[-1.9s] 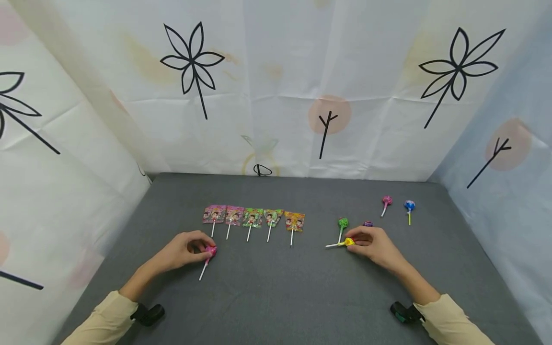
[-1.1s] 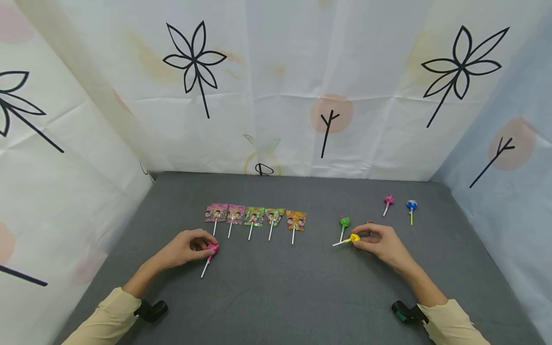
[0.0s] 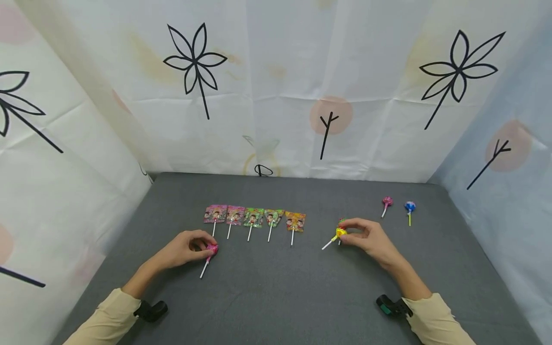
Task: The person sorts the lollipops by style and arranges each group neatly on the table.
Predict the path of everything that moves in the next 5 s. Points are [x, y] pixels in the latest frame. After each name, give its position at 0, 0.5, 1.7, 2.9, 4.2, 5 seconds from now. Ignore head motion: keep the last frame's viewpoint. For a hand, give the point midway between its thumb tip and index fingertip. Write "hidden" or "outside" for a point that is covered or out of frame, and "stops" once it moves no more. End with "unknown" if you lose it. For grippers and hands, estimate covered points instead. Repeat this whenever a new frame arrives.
yellow round lollipop: [339, 234] [319, 233] [256, 246] [224, 254] stops
right hand: [341, 235] [318, 233] [254, 246] [221, 254] [266, 238] [332, 222]

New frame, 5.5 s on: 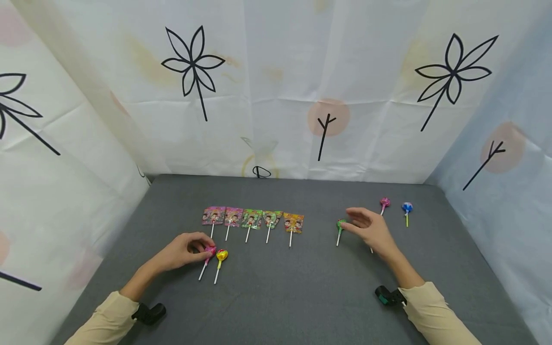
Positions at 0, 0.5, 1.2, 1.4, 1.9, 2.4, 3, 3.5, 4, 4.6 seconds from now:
green round lollipop: [341, 225] [341, 225] [341, 226] [339, 226] [334, 226] [330, 230] [320, 238] [306, 243] [282, 248] [261, 255]
right hand: [345, 219] [340, 222] [337, 226] [336, 226] [331, 226] [327, 230] [318, 239] [302, 244] [276, 248] [257, 254]

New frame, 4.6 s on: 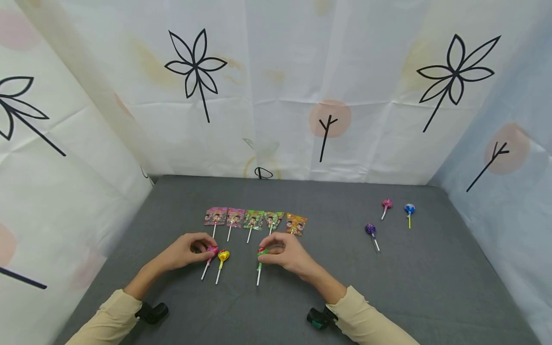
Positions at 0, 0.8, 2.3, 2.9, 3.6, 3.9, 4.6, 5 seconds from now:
green round lollipop: [262, 255] [239, 258] stops
right hand: [258, 255] [235, 260] [236, 256] [253, 252] [306, 239] [332, 240] [369, 234] [376, 229]

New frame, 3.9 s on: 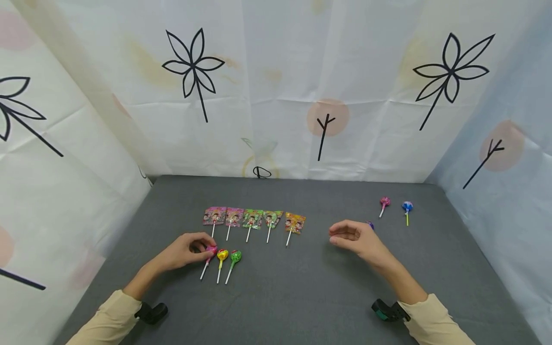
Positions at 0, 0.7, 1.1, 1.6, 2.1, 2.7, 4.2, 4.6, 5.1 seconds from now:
purple round lollipop: [371, 226] [371, 226] [371, 226] [371, 226] [368, 226] [363, 230] [344, 244] [336, 249] [314, 251]
right hand: [331, 238] [367, 232] [374, 227] [370, 225] [367, 227] [362, 230] [342, 247] [335, 251] [312, 253]

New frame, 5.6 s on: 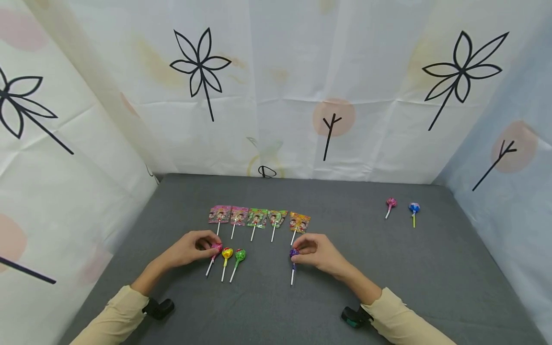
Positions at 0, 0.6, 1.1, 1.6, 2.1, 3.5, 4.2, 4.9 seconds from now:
purple round lollipop: [294, 254] [263, 255] [254, 255] stops
right hand: [291, 256] [261, 258] [252, 258] [251, 258] [253, 257] [345, 230] [394, 216] [394, 201]

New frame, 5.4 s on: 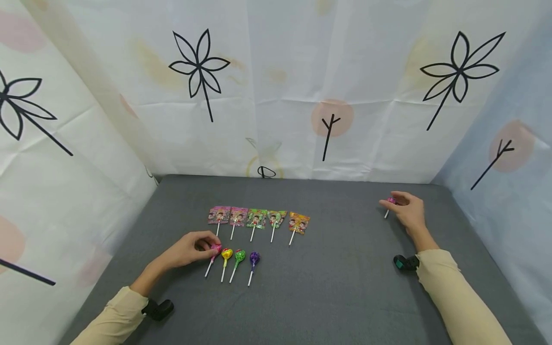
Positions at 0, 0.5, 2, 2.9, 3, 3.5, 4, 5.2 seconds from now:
pink round lollipop: [391, 201] [390, 202] [372, 219] [343, 238] [338, 240] [321, 245] [307, 253] [272, 259]
right hand: [387, 198] [390, 201] [369, 219] [341, 237] [338, 239] [320, 245] [305, 254] [269, 261]

